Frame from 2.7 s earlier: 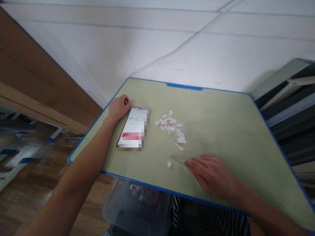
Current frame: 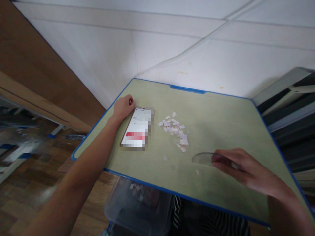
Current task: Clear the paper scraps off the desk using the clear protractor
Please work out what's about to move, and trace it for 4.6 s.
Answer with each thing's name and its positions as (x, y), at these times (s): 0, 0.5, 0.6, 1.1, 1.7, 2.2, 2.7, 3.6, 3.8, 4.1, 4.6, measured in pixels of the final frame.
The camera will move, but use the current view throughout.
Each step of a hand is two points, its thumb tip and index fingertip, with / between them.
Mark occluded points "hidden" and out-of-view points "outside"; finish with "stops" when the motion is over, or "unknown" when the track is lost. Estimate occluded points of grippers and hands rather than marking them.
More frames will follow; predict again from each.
clear plastic protractor: (213, 160) (203, 157) (202, 164) (200, 152) (209, 149) (193, 149) (201, 148) (200, 147) (202, 147) (205, 149) (200, 153)
right hand: (211, 161)/(217, 170) (203, 158)/(206, 166) (203, 163)/(207, 171) (200, 154)/(201, 161) (210, 153)/(214, 161) (195, 152)/(193, 157) (202, 149)/(202, 154) (202, 150)/(202, 156) (202, 149)/(202, 155) (206, 151)/(207, 159) (201, 156)/(203, 163)

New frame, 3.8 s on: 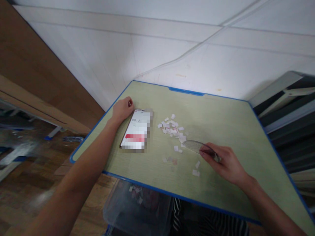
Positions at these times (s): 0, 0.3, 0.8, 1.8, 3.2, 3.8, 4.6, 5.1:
clear plastic protractor: (201, 148) (204, 151) (199, 154) (197, 155) (195, 154) (195, 154) (198, 154) (199, 150)
right hand: (201, 151)/(201, 157) (204, 153)/(206, 160) (199, 157)/(202, 164) (198, 155)/(202, 162) (195, 157)/(197, 162) (196, 157)/(198, 162) (198, 156)/(201, 162) (198, 154)/(200, 160)

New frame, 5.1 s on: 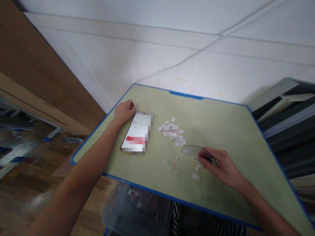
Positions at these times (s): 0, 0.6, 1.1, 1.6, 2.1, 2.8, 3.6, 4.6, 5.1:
clear plastic protractor: (198, 153) (193, 157) (195, 157) (204, 149) (197, 149) (199, 151) (206, 160) (201, 176) (205, 188)
small bunch of white paper scraps: (196, 173) (196, 173) (196, 173) (196, 173) (196, 173) (196, 173) (193, 169) (195, 189) (203, 208)
right hand: (198, 157)/(200, 164) (194, 160)/(197, 166) (197, 157)/(199, 164) (205, 152)/(206, 159) (200, 152)/(203, 159) (200, 152)/(204, 160) (202, 160)/(212, 168) (201, 177)/(210, 182) (209, 193)/(213, 195)

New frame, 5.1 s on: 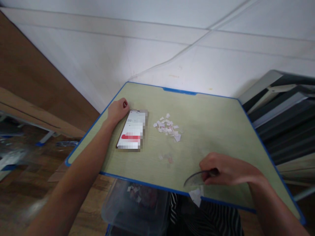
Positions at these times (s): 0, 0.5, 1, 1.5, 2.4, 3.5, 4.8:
clear plastic protractor: (200, 178) (200, 184) (203, 189) (194, 158) (160, 172) (165, 162) (198, 136)
small bunch of white paper scraps: (196, 195) (198, 199) (201, 200) hidden hidden hidden hidden
small bunch of pinkish paper scraps: (167, 159) (167, 159) (167, 159) (167, 159) (152, 176) hidden hidden
right hand: (203, 183)/(208, 184) (211, 191)/(210, 192) (217, 199)/(219, 202) (195, 164)/(205, 171) (162, 177)/(171, 181) (168, 167)/(169, 171) (195, 136)/(197, 142)

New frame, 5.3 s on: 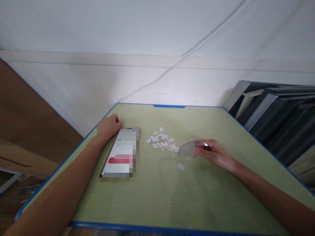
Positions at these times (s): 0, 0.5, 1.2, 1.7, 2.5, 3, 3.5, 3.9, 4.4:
clear plastic protractor: (194, 149) (193, 150) (187, 156) (188, 157) (187, 158) (186, 163) (192, 163) (202, 161) (201, 150)
white paper scrap: (181, 167) (181, 167) (181, 167) (181, 167) (181, 167) (181, 167) (181, 167) (183, 168) (198, 187)
white paper scrap: (176, 149) (176, 150) (167, 164) (166, 175) (166, 175) (166, 175) (171, 167) (181, 164) (195, 183)
right hand: (192, 147)/(197, 154) (191, 146)/(196, 154) (187, 154)/(197, 163) (187, 156)/(199, 163) (186, 158)/(195, 166) (184, 161)/(198, 170) (190, 164)/(195, 174) (198, 161)/(205, 171) (200, 150)/(215, 161)

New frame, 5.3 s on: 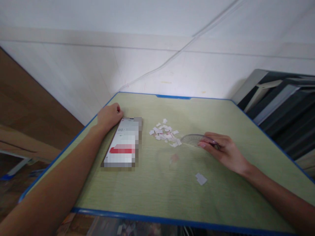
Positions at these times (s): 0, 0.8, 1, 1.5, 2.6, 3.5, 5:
clear plastic protractor: (199, 142) (201, 143) (195, 143) (195, 151) (208, 147) (197, 136) (187, 145)
right hand: (198, 141)/(208, 152) (201, 141)/(216, 153) (196, 143)/(209, 153) (196, 149)/(209, 160) (205, 145)/(220, 159) (196, 136)/(207, 147) (189, 142)/(192, 152)

